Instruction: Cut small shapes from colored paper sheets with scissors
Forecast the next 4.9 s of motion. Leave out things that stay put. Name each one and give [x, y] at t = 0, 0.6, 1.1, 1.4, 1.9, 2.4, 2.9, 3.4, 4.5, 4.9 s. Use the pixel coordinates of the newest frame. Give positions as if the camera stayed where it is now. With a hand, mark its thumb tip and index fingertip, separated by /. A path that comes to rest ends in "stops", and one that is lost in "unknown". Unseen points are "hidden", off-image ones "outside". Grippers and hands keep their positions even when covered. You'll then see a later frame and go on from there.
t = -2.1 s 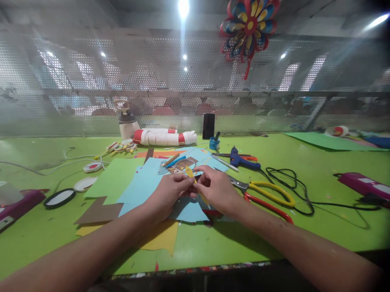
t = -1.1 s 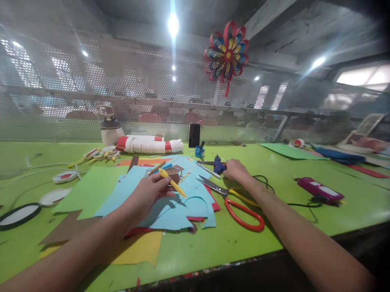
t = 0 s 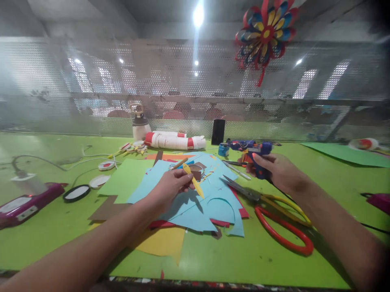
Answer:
yellow paper figure with brown strip: [194, 181] [196, 183] [196, 183] [197, 183] [197, 184] [197, 184] [198, 185] [197, 184] [200, 189] [200, 188]
blue hot glue gun: [256, 153] [235, 172] [234, 173] [234, 174] [235, 172] [235, 175] [235, 172] [235, 175] [246, 166] [247, 168]
left hand: [196, 176]/[196, 180] [198, 176]/[199, 181] [198, 177]/[201, 181] [198, 177]/[200, 181] [199, 178]/[202, 182] [198, 179]/[201, 183] [199, 179]/[202, 184] [198, 179]/[200, 184] [204, 183]/[202, 189] [203, 182]/[201, 188]
right hand: [250, 155]/[247, 163] [234, 184]/[235, 191] [233, 184]/[233, 190] [233, 186]/[234, 192] [234, 184]/[235, 191] [234, 187]/[238, 195] [234, 183]/[236, 192] [235, 187]/[239, 194] [254, 172]/[249, 165] [214, 183]/[214, 189]

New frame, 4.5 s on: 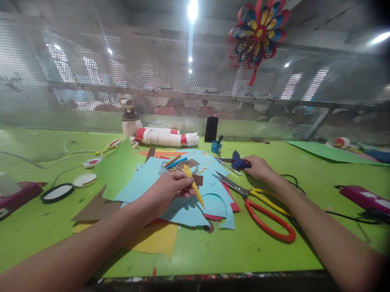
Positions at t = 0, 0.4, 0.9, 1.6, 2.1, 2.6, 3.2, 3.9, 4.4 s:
right hand: [246, 169]/[241, 161] [208, 180]/[207, 185] [194, 189]/[200, 195] [197, 186]/[202, 192] [197, 187]/[202, 194] stops

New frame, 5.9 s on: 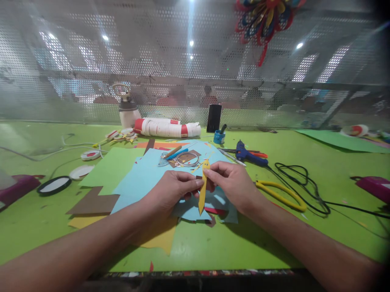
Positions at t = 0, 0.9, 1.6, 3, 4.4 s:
yellow paper figure with brown strip: [204, 185] [204, 186] [203, 185] [202, 182] [200, 178]
left hand: [207, 182]/[203, 190] [209, 184]/[204, 191] [209, 184]/[201, 192] [209, 181]/[198, 191] [202, 174]/[199, 182]
right hand: [204, 170]/[207, 181] [204, 170]/[208, 180] [206, 165]/[208, 177] [203, 178]/[205, 181] [200, 178]/[208, 188]

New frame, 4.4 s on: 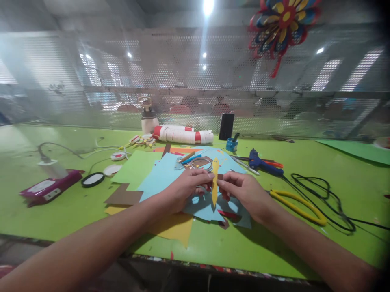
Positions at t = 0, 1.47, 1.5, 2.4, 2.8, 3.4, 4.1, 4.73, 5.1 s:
yellow paper figure with brown strip: [215, 181] [227, 176] [227, 176] [234, 176] [221, 175] [222, 178] [221, 179] [216, 178] [215, 177]
white paper circle: [112, 170] hidden hidden [204, 166] [212, 164] [215, 169] [224, 173] [220, 174] [220, 174]
left hand: [217, 177]/[214, 185] [120, 163]/[119, 158] [120, 163]/[119, 158] [199, 162]/[195, 161] [216, 166]/[215, 167] [223, 177]/[221, 170] [224, 173]/[214, 176] [218, 171]/[216, 169] [217, 170]/[213, 168]
right hand: [216, 181]/[222, 191] [221, 177]/[227, 183] [221, 177]/[227, 184] [224, 176]/[230, 185] [218, 180]/[222, 188] [216, 183]/[225, 189] [216, 178]/[229, 189] [218, 179]/[222, 191] [222, 172]/[223, 185]

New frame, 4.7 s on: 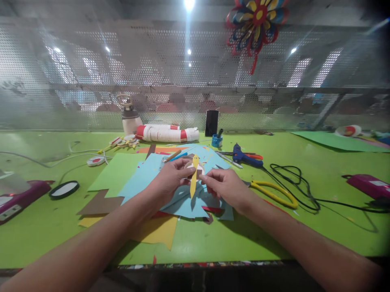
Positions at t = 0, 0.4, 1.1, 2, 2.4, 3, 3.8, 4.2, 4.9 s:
yellow paper figure with brown strip: [194, 176] [193, 175] [152, 147] [109, 162] [96, 166] [94, 169] stops
white paper circle: [199, 171] [198, 171] [157, 147] hidden hidden hidden [93, 172] stops
left hand: [200, 168]/[199, 166] [199, 167]/[196, 165] [157, 145]/[151, 140] unknown
right hand: [200, 176]/[205, 187] [204, 169]/[206, 181] [209, 167]/[212, 175] [204, 178]/[206, 184] [203, 179]/[205, 185] [203, 179]/[205, 185] [211, 168]/[213, 176] [212, 170]/[211, 176] [194, 223]/[193, 223]

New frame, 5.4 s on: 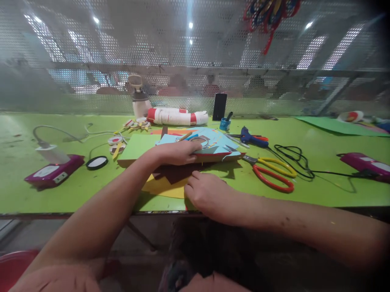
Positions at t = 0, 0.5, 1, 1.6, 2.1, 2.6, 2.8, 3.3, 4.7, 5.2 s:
stack of colored paper with light blue top sheet: [183, 147] [184, 146] [186, 147] [182, 146] [188, 151] [190, 156] [190, 155] [187, 157] stops
yellow paper sheet: [168, 187] [166, 188] [167, 187] [162, 185] [164, 186] [163, 188] [164, 189] [164, 195] [167, 196] [167, 197]
right hand: [193, 195]/[192, 195] [188, 195]/[189, 193] [194, 202]/[193, 203] [184, 192]/[179, 186] [187, 188]/[187, 193] [195, 188]/[196, 196] [195, 190]/[196, 199] [199, 198]/[200, 206] [206, 199]/[199, 202] [208, 200]/[201, 205]

